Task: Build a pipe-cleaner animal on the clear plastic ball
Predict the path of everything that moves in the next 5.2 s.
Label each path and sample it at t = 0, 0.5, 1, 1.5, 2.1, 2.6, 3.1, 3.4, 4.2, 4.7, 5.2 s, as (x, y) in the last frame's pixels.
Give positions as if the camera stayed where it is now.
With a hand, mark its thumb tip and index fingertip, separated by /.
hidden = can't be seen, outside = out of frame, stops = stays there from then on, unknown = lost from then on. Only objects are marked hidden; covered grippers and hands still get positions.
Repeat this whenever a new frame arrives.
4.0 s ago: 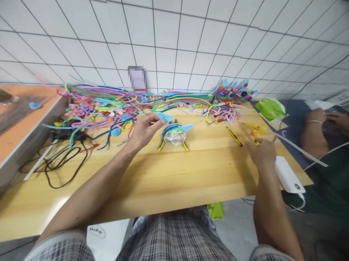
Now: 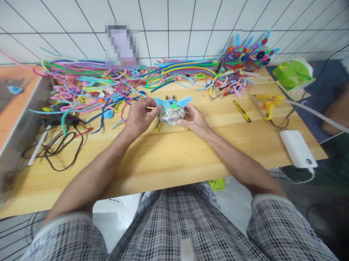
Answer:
left hand: (164, 105)/(155, 112) (164, 105)/(155, 112) (165, 105)/(154, 111) (162, 106)/(155, 111) (161, 107)/(159, 111) (162, 108)/(161, 110) (162, 111)/(162, 110) (163, 109)/(162, 111) stops
right hand: (176, 122)/(177, 106) (175, 122)/(177, 106) (174, 123)/(177, 105) (174, 124)/(178, 106) (177, 121)/(180, 104) (171, 103)/(170, 101) (173, 103)/(171, 104) (174, 104)/(171, 105) stops

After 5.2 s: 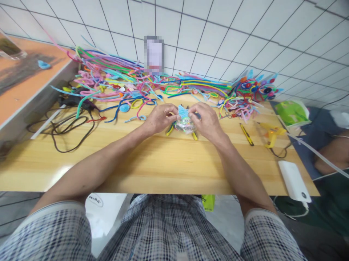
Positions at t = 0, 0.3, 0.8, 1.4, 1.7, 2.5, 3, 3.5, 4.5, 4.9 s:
light blue pipe-cleaner triangle: (182, 112) (184, 114) (189, 131) (190, 134) (190, 131) (186, 118) (184, 115) (183, 114) (177, 109) (178, 110)
left hand: (180, 117)/(176, 119) (180, 119)/(178, 121) (183, 132)/(185, 131) (182, 131)/(183, 130) (181, 129)/(182, 130) (180, 123)/(181, 121) (184, 120)/(180, 122) (186, 126)/(183, 111) (188, 131)/(184, 113) (187, 131)/(184, 112)
right hand: (190, 114)/(188, 116) (191, 116)/(189, 118) (197, 132)/(192, 130) (197, 131)/(193, 128) (197, 130)/(193, 126) (192, 119)/(189, 120) (192, 117)/(189, 119) (210, 104)/(208, 100) (190, 128)/(194, 113) (191, 130)/(193, 114)

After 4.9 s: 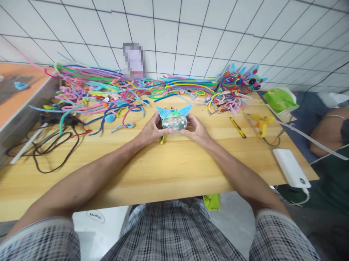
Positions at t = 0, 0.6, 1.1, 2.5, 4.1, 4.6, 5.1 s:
yellow hot glue gun: (262, 123) (262, 123) (262, 123) (262, 123) (266, 112) (219, 124) (216, 128)
left hand: (175, 133)/(170, 114) (174, 135)/(170, 114) (175, 134)/(170, 114) (176, 136)/(172, 117) (177, 137)/(172, 113) (161, 102)/(158, 98) (189, 114)/(182, 115)
right hand: (179, 131)/(181, 115) (179, 131)/(181, 115) (178, 131)/(182, 115) (185, 114)/(191, 121) (255, 116)/(254, 113) (214, 129)/(212, 124) (212, 132)/(209, 127)

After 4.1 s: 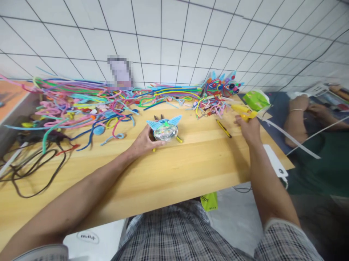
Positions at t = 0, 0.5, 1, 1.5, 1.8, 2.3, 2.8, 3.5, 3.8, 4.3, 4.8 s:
yellow hot glue gun: (245, 113) (206, 126) (202, 128) (192, 126) (188, 127) (187, 127) (187, 127) (187, 128) stops
left hand: (168, 143)/(161, 121) (149, 113)/(146, 108) (177, 121)/(170, 122) (175, 117)/(168, 123) (174, 117)/(169, 123) stops
right hand: (236, 117)/(236, 114) (201, 133)/(199, 129) (199, 136)/(196, 132) (194, 134)/(189, 129) (192, 135)/(186, 130) (191, 134)/(186, 132) (191, 133)/(186, 134) (192, 134)/(186, 134) (192, 134)/(186, 133) (194, 135)/(186, 132) (193, 132)/(186, 130)

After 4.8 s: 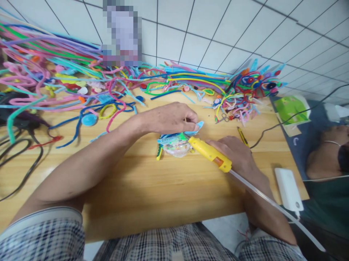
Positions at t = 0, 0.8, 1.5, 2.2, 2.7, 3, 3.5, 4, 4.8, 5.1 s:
left hand: (194, 128)/(186, 135) (196, 129)/(187, 135) (195, 129)/(187, 135) (198, 130)/(193, 124) (185, 165)/(176, 116) (186, 160)/(176, 123) (184, 159)/(177, 127) stops

